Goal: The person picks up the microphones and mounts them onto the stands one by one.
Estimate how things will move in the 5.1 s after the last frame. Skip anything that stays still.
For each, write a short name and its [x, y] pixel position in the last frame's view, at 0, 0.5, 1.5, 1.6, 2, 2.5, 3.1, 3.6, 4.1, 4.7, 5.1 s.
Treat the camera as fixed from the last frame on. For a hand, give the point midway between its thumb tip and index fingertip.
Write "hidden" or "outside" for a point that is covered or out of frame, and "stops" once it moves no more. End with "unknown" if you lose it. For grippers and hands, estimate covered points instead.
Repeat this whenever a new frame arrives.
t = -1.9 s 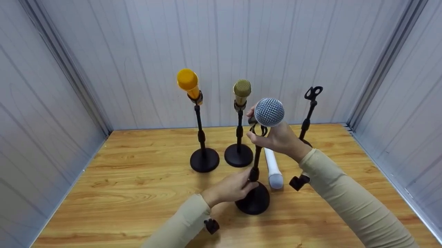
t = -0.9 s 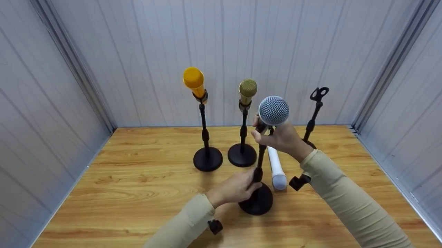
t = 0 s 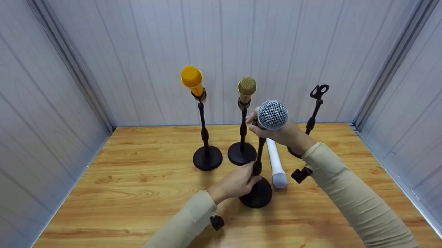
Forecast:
black microphone with silver mesh head: [270, 117] [272, 114] [271, 115] [271, 113] [262, 112] stops
left hand: [259, 173] [258, 171] [259, 162] [258, 161] [252, 160] [253, 159] [254, 160] [255, 159] [256, 158] [253, 160] [254, 163]
right hand: [247, 125] [255, 122] [257, 189] [256, 191] [247, 186] [245, 183] stops

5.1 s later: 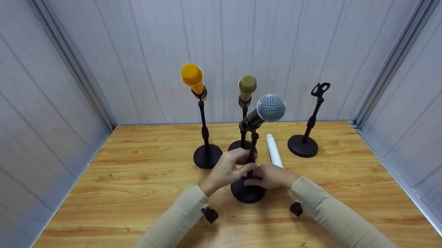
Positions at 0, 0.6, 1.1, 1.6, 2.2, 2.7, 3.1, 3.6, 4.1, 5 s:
black microphone with silver mesh head: [265, 112] [258, 115] [259, 116] [259, 119] [257, 121] [257, 122] [257, 127] stops

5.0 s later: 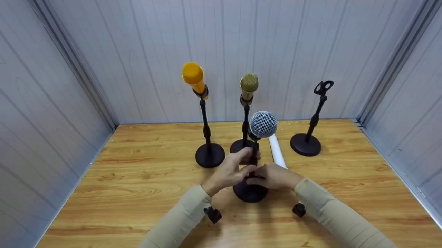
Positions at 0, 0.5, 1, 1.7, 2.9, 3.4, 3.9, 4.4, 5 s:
left hand: [256, 160] [257, 159] [257, 160] [258, 160] [250, 163] [248, 183] stops

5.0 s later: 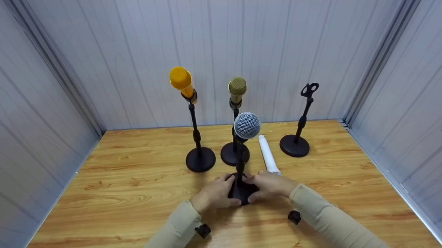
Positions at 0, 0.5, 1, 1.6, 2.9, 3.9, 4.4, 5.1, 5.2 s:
black microphone with silver mesh head: [245, 128] [213, 130] [175, 126] [150, 116] stops
black microphone stand with round base: [240, 172] [215, 172] [186, 168] [166, 158] stops
left hand: [237, 186] [214, 187] [187, 185] [167, 176] [168, 179] [219, 170] [236, 169] stops
right hand: [242, 190] [218, 188] [193, 186] [176, 176] [182, 179] [253, 153] [266, 158] [266, 165] [266, 166]

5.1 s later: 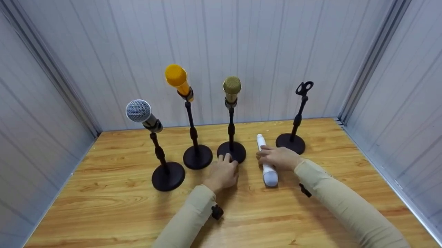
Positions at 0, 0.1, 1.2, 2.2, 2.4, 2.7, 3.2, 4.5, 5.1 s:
white microphone: [267, 163] [267, 163] [314, 163] [325, 166] [325, 165] [321, 161] [317, 151] [265, 119] [244, 111]
black microphone stand with round base: [297, 121] [297, 121] [297, 121] [298, 124] [298, 127] [295, 134] [285, 148] [237, 162] [237, 162]
left hand: [235, 168] [235, 168] [288, 134] [300, 124] [300, 129] [298, 138] [287, 151] [240, 165] [240, 166]
right hand: [262, 164] [262, 164] [303, 162] [313, 167] [312, 167] [310, 162] [304, 152] [252, 123] [231, 113]

